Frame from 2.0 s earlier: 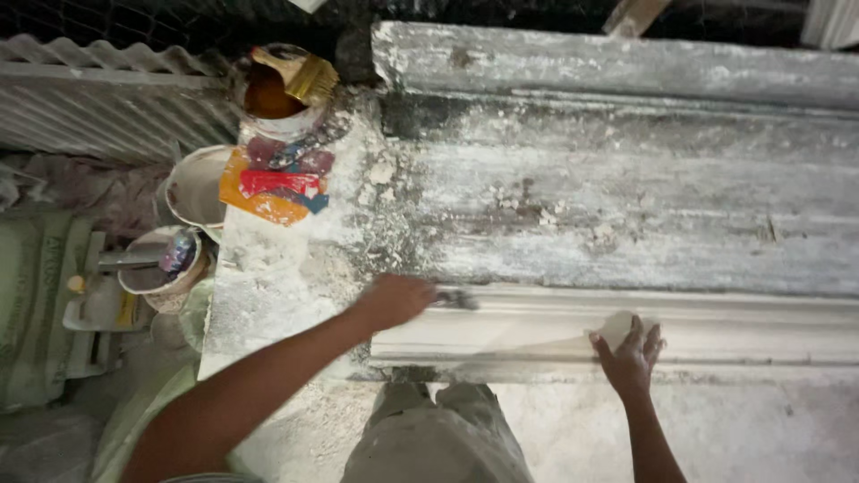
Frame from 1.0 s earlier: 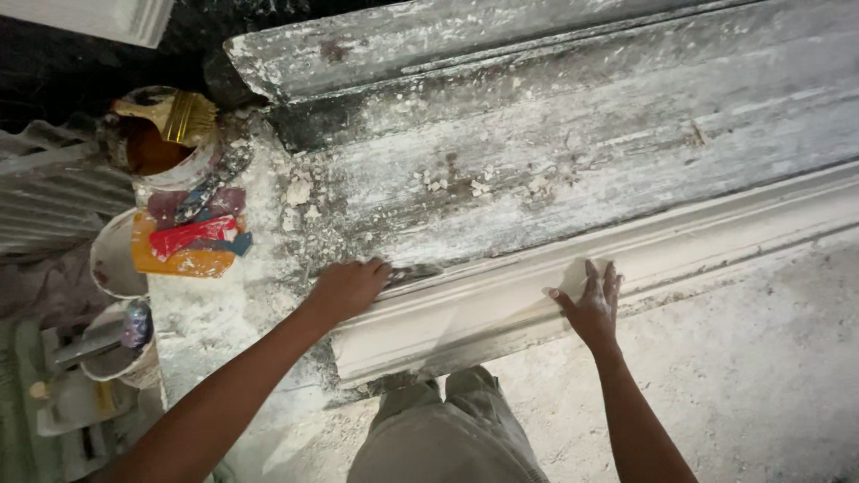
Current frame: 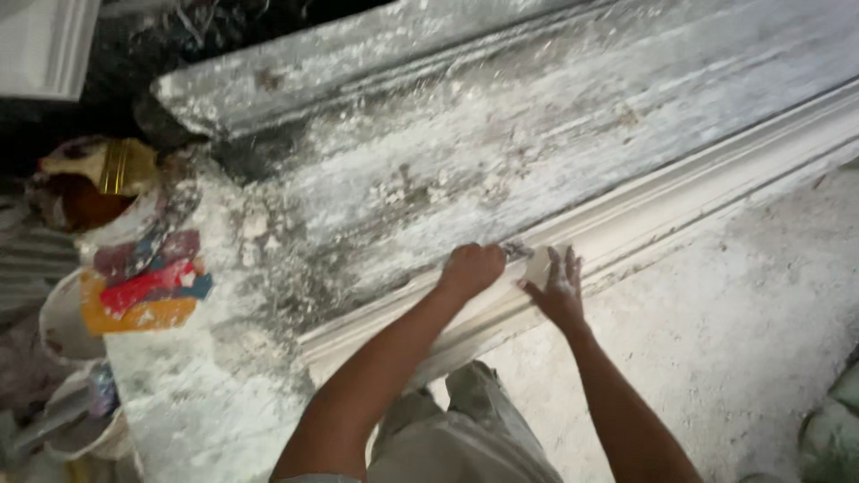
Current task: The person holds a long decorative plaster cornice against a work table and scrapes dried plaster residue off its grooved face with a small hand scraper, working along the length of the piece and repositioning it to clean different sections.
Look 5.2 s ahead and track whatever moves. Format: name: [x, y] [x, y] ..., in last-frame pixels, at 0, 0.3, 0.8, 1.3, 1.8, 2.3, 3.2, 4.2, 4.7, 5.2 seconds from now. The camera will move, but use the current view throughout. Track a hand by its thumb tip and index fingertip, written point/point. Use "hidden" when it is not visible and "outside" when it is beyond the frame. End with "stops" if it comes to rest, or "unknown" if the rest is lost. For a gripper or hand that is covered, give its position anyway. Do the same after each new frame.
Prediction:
small metal hand scraper: [510, 251] [459, 264] [586, 201] [570, 214] [586, 203] [691, 152] [697, 146] [754, 124] [833, 85] outside
left hand: [495, 259]/[490, 261] [434, 275]/[438, 267] [569, 211]/[565, 204] [551, 229]/[555, 219] [561, 219]/[569, 208] [674, 158]/[667, 158] [674, 154]/[679, 146] [740, 133]/[727, 133] [825, 90]/[814, 87] outside/[848, 82]
right hand: [517, 283]/[553, 245] [509, 279]/[563, 242] [567, 271]/[589, 241] [630, 227]/[668, 196] [636, 222]/[676, 192] [642, 225]/[662, 195] [735, 177]/[775, 139] [742, 183]/[772, 152] [854, 142]/outside [851, 129]/outside

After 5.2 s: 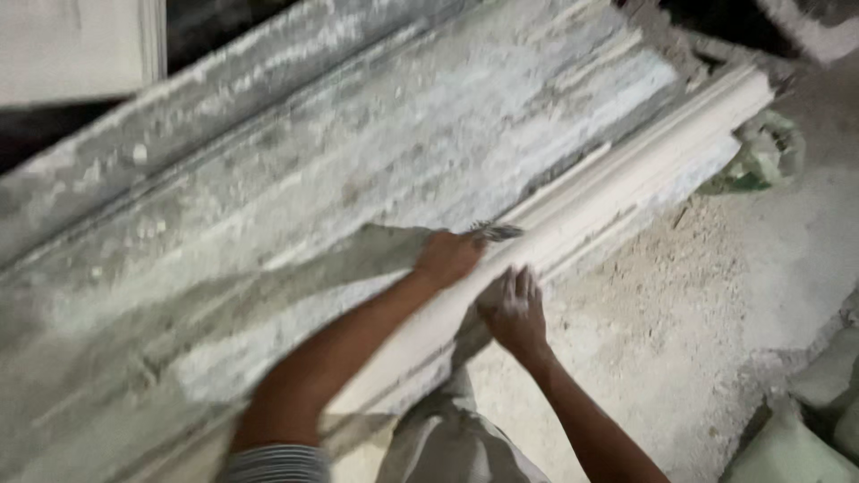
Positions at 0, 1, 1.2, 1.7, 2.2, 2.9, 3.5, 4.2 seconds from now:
small metal hand scraper: [493, 233] [538, 205] [563, 185] [551, 189] [573, 178] [619, 138] [589, 158] [666, 108]
left hand: [472, 252]/[469, 247] [510, 221]/[519, 209] [536, 202]/[544, 190] [536, 199]/[523, 199] [546, 197]/[554, 182] [591, 157]/[597, 146] [556, 179]/[578, 162] [636, 128]/[636, 121]
right hand: [479, 306]/[510, 271] [607, 222]/[622, 201] [626, 194]/[664, 162] [617, 199]/[628, 183] [627, 192]/[671, 158] [629, 186]/[662, 155] [703, 145]/[727, 143] [702, 141]/[728, 123]

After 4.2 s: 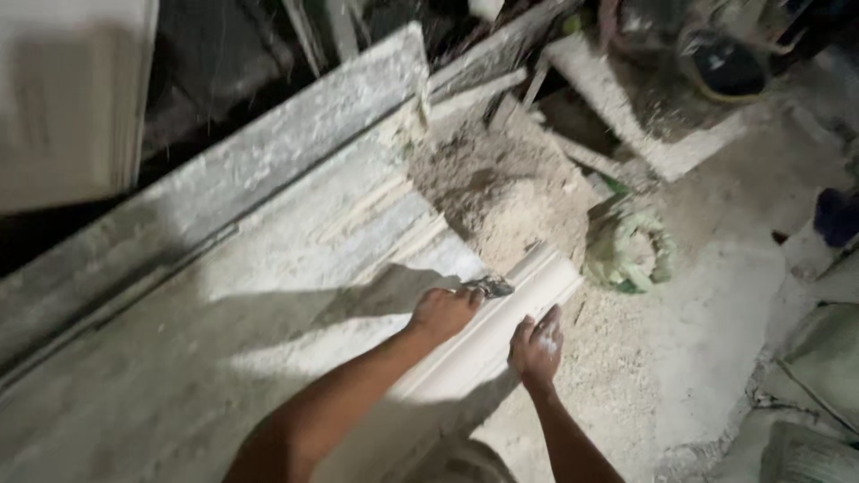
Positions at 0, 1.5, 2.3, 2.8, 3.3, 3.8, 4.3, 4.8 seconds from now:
small metal hand scraper: [489, 287] [527, 229] [497, 279] [526, 256] [529, 259] [444, 290] [460, 392] [495, 420]
left hand: [459, 311]/[462, 299] [510, 246]/[515, 237] [478, 290]/[479, 283] [498, 272]/[500, 263] [507, 266]/[506, 264] [431, 311]/[438, 318] [462, 427]/[451, 404] outside/[501, 472]
right hand: [525, 323]/[543, 310] [532, 325]/[565, 315] [528, 326]/[561, 316] [528, 325]/[562, 315] [527, 325]/[560, 315] [525, 325]/[560, 313] [528, 367]/[534, 353] [508, 449]/[494, 437]

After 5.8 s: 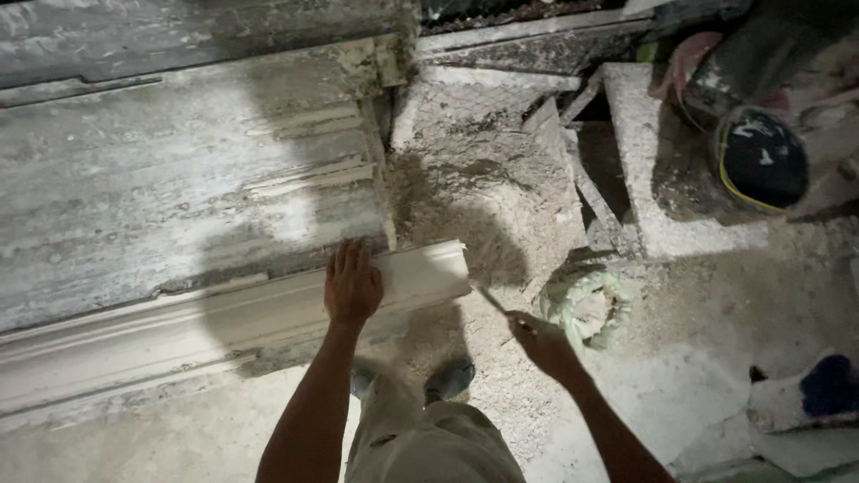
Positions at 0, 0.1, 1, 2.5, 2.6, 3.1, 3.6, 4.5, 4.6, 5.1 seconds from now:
small metal hand scraper: [499, 307] [484, 292] [498, 262] [490, 255] [512, 250] [488, 279] [399, 288] outside outside outside
left hand: [371, 266]/[364, 245] [371, 266]/[364, 245] [369, 268]/[362, 247] [371, 268]/[363, 249] [371, 268]/[364, 249] [377, 270]/[366, 247] [375, 331]/[377, 311] outside outside outside
right hand: [507, 318]/[507, 310] [499, 309]/[498, 301] [494, 285]/[490, 290] [502, 275]/[498, 279] [505, 275]/[502, 278] [500, 292]/[491, 298] [390, 333]/[392, 328] outside outside outside

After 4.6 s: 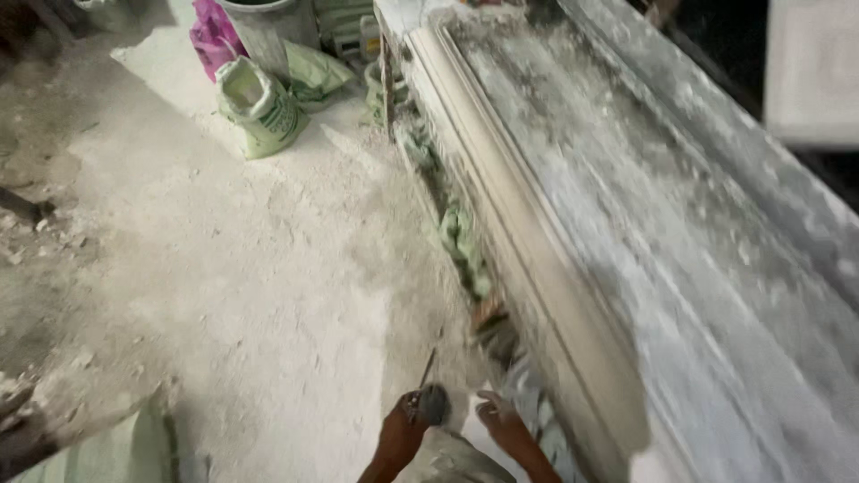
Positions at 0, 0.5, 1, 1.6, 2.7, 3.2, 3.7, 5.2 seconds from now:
small metal hand scraper: [423, 380] [401, 250] [430, 105] [432, 105] [420, 73] [388, 114] [387, 112] [439, 107]
left hand: [425, 411]/[417, 396] [402, 268]/[398, 263] [430, 126]/[422, 116] [448, 124]/[435, 119] [427, 78]/[418, 76] [391, 124]/[389, 131] [372, 121]/[373, 128] [421, 96]/[436, 106]
right hand: [471, 402]/[473, 395] [466, 228]/[465, 232] [458, 145]/[469, 126] [451, 133]/[459, 111] [449, 119]/[458, 103] [450, 122]/[461, 107] [450, 124]/[461, 109] [472, 200]/[493, 213]

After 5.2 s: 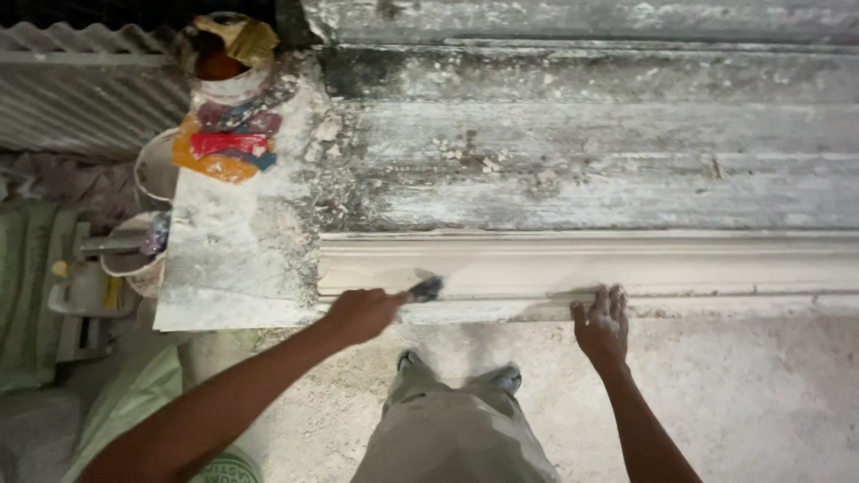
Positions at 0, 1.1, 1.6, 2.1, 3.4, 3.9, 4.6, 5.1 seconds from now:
small metal hand scraper: [419, 293] [504, 288] [542, 284] [554, 284] [675, 294] [771, 285] [825, 286] [837, 292]
left hand: [393, 313]/[409, 294] [476, 304]/[494, 292] [514, 298]/[528, 293] [528, 302]/[541, 296] [659, 314]/[658, 309] [751, 302]/[750, 303] [807, 306]/[809, 302] [823, 309]/[823, 305]
right hand: [574, 302]/[601, 286] [576, 305]/[606, 281] [574, 309]/[596, 283] [686, 307]/[712, 287] [730, 326]/[745, 305] [802, 319]/[800, 323] [849, 319]/outside outside

